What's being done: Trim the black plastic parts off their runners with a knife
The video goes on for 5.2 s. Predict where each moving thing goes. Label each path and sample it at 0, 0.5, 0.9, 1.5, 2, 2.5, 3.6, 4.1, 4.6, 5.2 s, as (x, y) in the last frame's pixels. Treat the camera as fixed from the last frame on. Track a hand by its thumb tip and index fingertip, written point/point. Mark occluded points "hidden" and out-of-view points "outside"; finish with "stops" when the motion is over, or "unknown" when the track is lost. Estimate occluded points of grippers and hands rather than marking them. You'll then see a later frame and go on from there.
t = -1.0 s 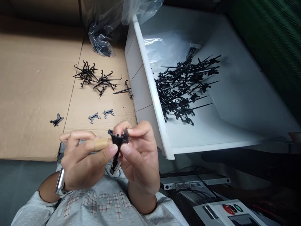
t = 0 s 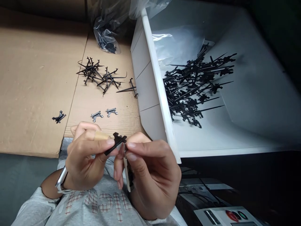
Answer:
black plastic clip: (117, 142) (118, 143) (118, 142) (119, 143) (119, 142) (119, 143) (119, 143) (121, 143) (122, 144) (123, 144)
left hand: (118, 145)/(117, 150) (115, 140)/(116, 148) (114, 140)/(116, 151) (110, 142)/(116, 151) (115, 145)/(117, 152) (107, 144)/(115, 151) (111, 145)/(119, 155) (119, 150)/(124, 154) (113, 145)/(119, 149) (115, 149)/(124, 154)
right hand: (127, 151)/(130, 147) (123, 153)/(127, 150) (122, 152)/(125, 150) (124, 153)/(126, 150) (125, 153)/(126, 150) (125, 154)/(124, 152) (126, 153)/(125, 151) (125, 153)/(125, 154) (134, 152)/(137, 153) (125, 146)/(137, 141)

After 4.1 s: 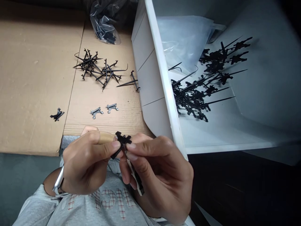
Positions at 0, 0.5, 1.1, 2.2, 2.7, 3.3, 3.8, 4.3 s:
utility knife: (135, 174) (134, 170) (129, 171) (130, 160) (133, 161) (133, 156) (122, 143) (119, 153)
black plastic clip: (121, 143) (123, 143) (124, 143) (57, 115) stops
black plastic clip: (96, 112) (96, 112) (96, 112) (96, 112) (96, 112) (96, 112) (105, 123) hidden
left hand: (120, 148)/(125, 153) (114, 143)/(120, 148) (116, 147)/(125, 154) unknown
right hand: (126, 152)/(127, 155) (137, 151)/(140, 154) (127, 145)/(140, 140) (133, 131)/(135, 131) (130, 132)/(130, 134) (133, 130)/(134, 132) (119, 137)/(117, 133) (109, 158)/(107, 147)

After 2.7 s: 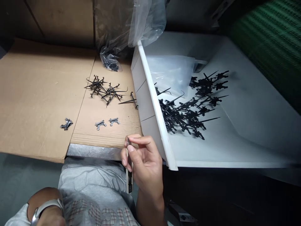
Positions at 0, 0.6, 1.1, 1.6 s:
utility knife: (129, 166) (130, 162) (121, 151) (118, 158)
black plastic clip: (100, 124) (100, 124) (107, 132) (108, 144)
right hand: (128, 141)/(128, 143) (130, 140)/(132, 142) (119, 146)/(117, 141) (110, 165)/(109, 150)

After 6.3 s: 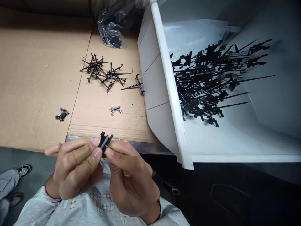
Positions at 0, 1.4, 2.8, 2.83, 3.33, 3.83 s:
utility knife: (105, 146) (114, 141) (133, 135) (133, 135) (122, 150) (123, 152)
black plastic clip: hidden (102, 133) (73, 119) stops
black plastic clip: (116, 110) (116, 110) (121, 130) (122, 131) (123, 143) (123, 142)
right hand: (109, 156)/(99, 156) (111, 130)/(113, 131) (124, 130)/(129, 129) (125, 131)/(130, 130) (119, 156)/(116, 152) (117, 160)/(120, 153)

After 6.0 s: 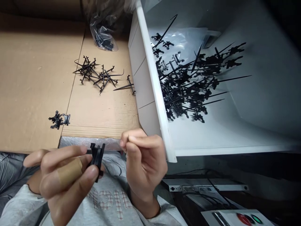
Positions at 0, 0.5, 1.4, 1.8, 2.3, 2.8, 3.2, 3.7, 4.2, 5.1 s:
utility knife: (126, 153) (124, 140) hidden hidden hidden hidden hidden hidden hidden hidden
black plastic clip: hidden (115, 145) (110, 151) (110, 152) (112, 152) (113, 150) (112, 153) stops
right hand: (127, 142)/(125, 144) (119, 143)/(125, 146) (115, 158)/(108, 158) (117, 162)/(109, 163) (123, 158)/(111, 160) (120, 156)/(111, 158) (122, 158)/(111, 163) (121, 160)/(111, 167) (121, 159)/(109, 166) (122, 160)/(110, 164)

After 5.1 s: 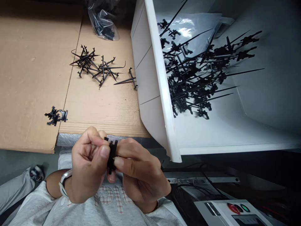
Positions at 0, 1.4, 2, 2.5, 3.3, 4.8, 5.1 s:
utility knife: hidden hidden hidden (121, 142) (117, 148) (114, 147) (114, 143)
black plastic clip: (111, 156) (111, 159) (111, 156) (114, 153) (109, 151) (84, 118) (55, 118)
left hand: (115, 138)/(102, 154) (113, 141)/(99, 157) (114, 139)/(98, 155) (114, 140)/(104, 148) (111, 138)/(103, 147) (83, 125)/(83, 127) (57, 118)/(58, 115)
right hand: (122, 160)/(110, 165) (120, 164)/(108, 171) (121, 159)/(113, 167) (118, 139)/(127, 132) (120, 145)/(125, 137) (116, 126)/(126, 125) (117, 122)/(127, 122)

